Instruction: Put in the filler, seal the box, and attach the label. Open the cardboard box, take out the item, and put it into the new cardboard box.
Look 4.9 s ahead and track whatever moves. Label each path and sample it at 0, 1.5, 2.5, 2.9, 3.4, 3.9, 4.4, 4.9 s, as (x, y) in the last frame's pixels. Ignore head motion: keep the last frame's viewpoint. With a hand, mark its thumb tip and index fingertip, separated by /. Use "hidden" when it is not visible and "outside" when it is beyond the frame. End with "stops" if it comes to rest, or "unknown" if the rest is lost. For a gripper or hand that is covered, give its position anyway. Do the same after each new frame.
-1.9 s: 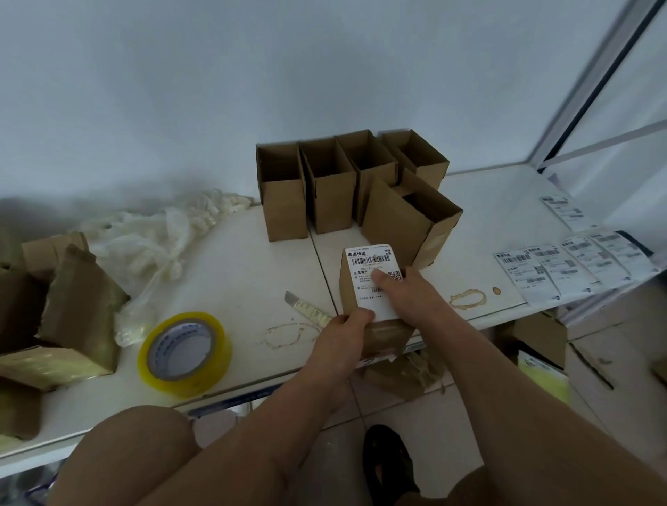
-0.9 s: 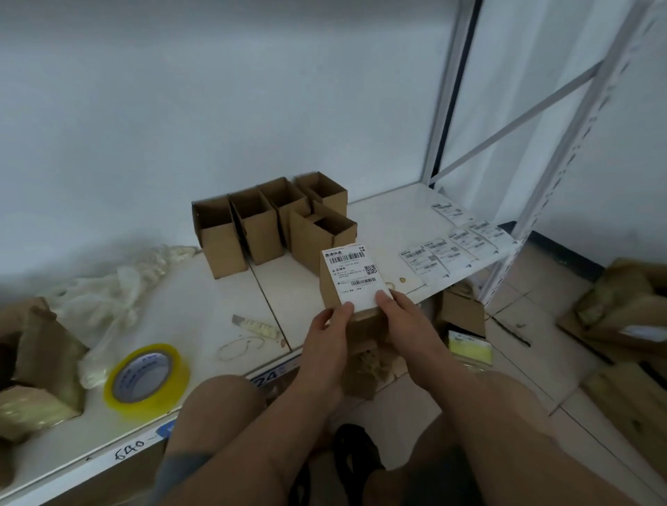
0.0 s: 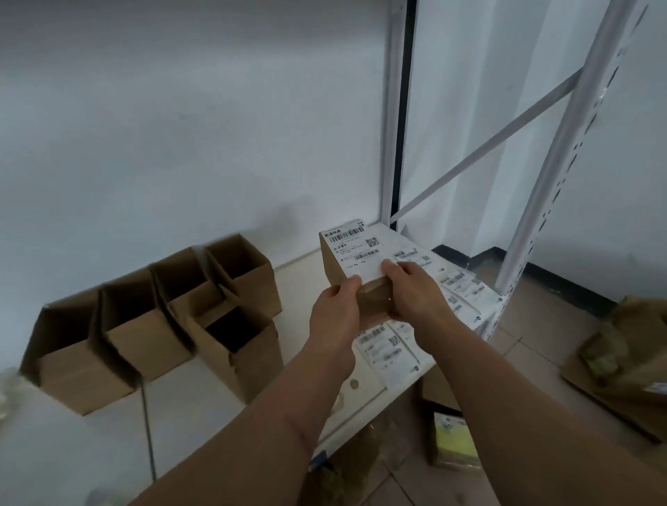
sealed cardboard box with shipping label: (356, 266) (375, 219) stops
left hand: (355, 279)/(362, 284) (385, 214)/(377, 222) (281, 362)/(275, 361) outside/(104, 500) outside outside outside outside
right hand: (388, 259)/(384, 267) (398, 204)/(394, 215) (296, 337)/(305, 334) (198, 444)/(219, 440) outside outside outside outside

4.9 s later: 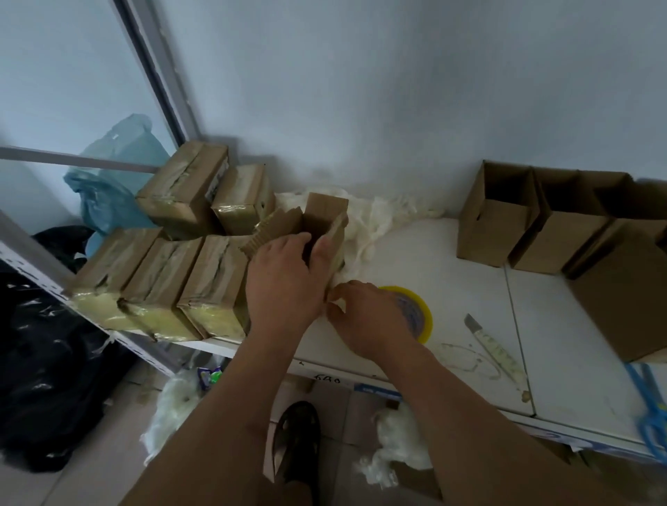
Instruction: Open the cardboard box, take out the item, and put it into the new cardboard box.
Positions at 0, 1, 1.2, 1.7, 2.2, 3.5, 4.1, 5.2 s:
worn cardboard box with yellowish tape: (217, 289) (230, 280) (232, 280) (226, 278) (228, 212) (463, 335) (445, 334) (446, 341)
cream utility knife: (497, 353) (497, 353) (497, 353) (497, 353) (497, 353) (497, 353) (520, 320) (552, 296)
left hand: (322, 235)/(312, 241) (207, 289)/(202, 283) (219, 287)/(191, 278) (200, 274)/(202, 278) (166, 232)/(168, 211) (512, 372)/(460, 304) (464, 359)/(451, 295) (491, 354)/(472, 298)
right hand: (329, 301)/(330, 303) (230, 292)/(222, 285) (235, 292)/(228, 287) (235, 282)/(237, 269) (252, 262)/(255, 239) (535, 326)/(527, 349) (534, 331)/(540, 335) (558, 291)/(543, 286)

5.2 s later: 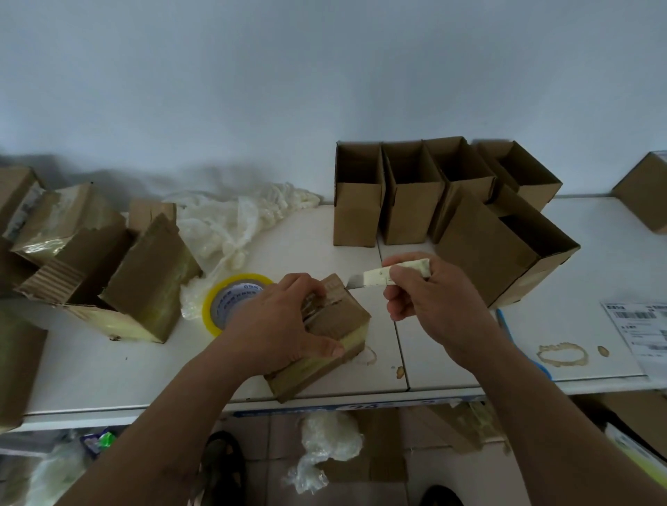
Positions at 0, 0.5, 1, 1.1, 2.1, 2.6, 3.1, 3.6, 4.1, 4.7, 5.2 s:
worn cardboard box with yellowish tape: (321, 339) (321, 339) (322, 339) (322, 339) (358, 324) (353, 313) (354, 312) (354, 313) (354, 314) (348, 318) (345, 320)
cream utility knife: (391, 274) (388, 277) (398, 291) (405, 296) (466, 270) (442, 278) (440, 276) (440, 280) (450, 304) (360, 273) (329, 283)
left hand: (345, 348)/(327, 292) (345, 348)/(328, 292) (345, 344)/(327, 289) (347, 342)/(327, 288) (366, 345)/(328, 304) (352, 327)/(326, 285) (353, 328)/(325, 291) (353, 329)/(324, 290) (352, 329)/(325, 291) (324, 309)/(302, 286) (322, 311)/(306, 310)
right hand: (395, 269)/(381, 267) (394, 272)/(378, 271) (405, 282)/(387, 286) (410, 286)/(394, 292) (459, 263)/(455, 264) (443, 269)/(438, 268) (443, 269)/(436, 267) (442, 271)/(435, 273) (455, 291)/(444, 299) (358, 273)/(352, 276) (333, 277)/(325, 281)

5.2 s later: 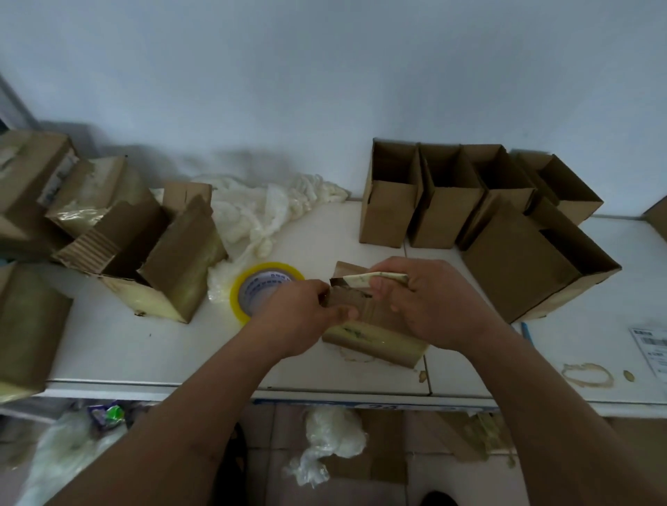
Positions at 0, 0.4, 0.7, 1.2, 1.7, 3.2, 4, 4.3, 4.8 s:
cream utility knife: (368, 280) (387, 285) (435, 303) (478, 311) (471, 295) hidden hidden hidden hidden
left hand: (354, 307)/(335, 304) (357, 306)/(334, 310) (358, 303)/(334, 308) (357, 300)/(337, 296) (350, 281)/(338, 246) (371, 292)/(358, 307) (363, 323)/(373, 294) (359, 324)/(361, 260) (362, 322)/(335, 273)
right hand: (373, 275)/(362, 278) (396, 278)/(383, 281) (435, 296)/(438, 318) (479, 304)/(489, 333) (473, 297)/(462, 305) (388, 302)/(401, 281) (428, 263)/(417, 262) (391, 269)/(405, 273) (405, 287)/(401, 260)

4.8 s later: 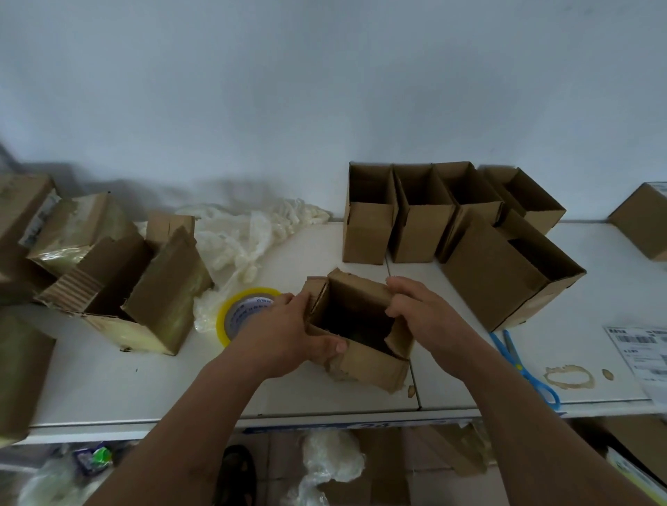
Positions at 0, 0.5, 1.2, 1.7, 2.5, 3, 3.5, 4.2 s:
worn cardboard box with yellowish tape: (357, 332) (368, 324) (342, 310) (329, 316) (348, 311) (323, 302) (344, 316) (324, 319)
new open cardboard box: (512, 270) (512, 270) (512, 270) (512, 270) (512, 270) (512, 266) (456, 295) (410, 321)
left hand: (346, 341)/(319, 294) (348, 337)/(321, 305) (310, 304)/(306, 270) (321, 326)/(305, 263) (364, 268)/(354, 251) (420, 284)/(413, 261) (385, 279)/(379, 262) (300, 292)/(303, 273)
right hand: (386, 303)/(381, 277) (422, 325)/(407, 285) (383, 339)/(386, 300) (329, 354)/(362, 332) (449, 279)/(452, 266) (529, 291)/(530, 268) (453, 295)/(457, 284) (385, 343)/(405, 327)

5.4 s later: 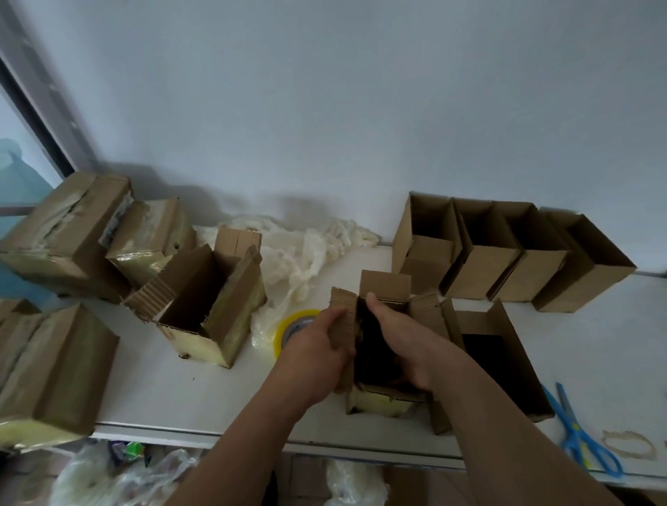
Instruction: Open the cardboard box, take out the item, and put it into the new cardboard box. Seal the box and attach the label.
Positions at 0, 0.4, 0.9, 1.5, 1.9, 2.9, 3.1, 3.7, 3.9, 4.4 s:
worn cardboard box with yellowish tape: (380, 349) (383, 348) (382, 347) (386, 345) (388, 334) (378, 323) (393, 319) (386, 307) stops
new open cardboard box: (495, 363) (495, 363) (495, 363) (495, 363) (495, 363) (495, 363) (495, 363) (491, 396) (494, 398) (496, 389)
flat metal file with black handle: hidden hidden hidden hidden hidden (452, 327) (495, 330) (510, 360) (500, 365) hidden
left hand: (347, 344)/(345, 301) (350, 344)/(354, 306) (351, 342)/(347, 300) (356, 338)/(348, 297) (356, 333)/(347, 291) (353, 309)/(343, 279) (422, 308)/(416, 278) (448, 361)/(467, 335) (452, 361)/(470, 333) (462, 368)/(471, 338)
right hand: (365, 295)/(352, 326) (360, 301)/(377, 318) (360, 292)/(366, 319) (370, 308)/(360, 317) (379, 301)/(365, 303) (460, 295)/(455, 278) (508, 298)/(515, 263) (507, 332)/(502, 298) (498, 333)/(488, 301) (497, 343)/(488, 343)

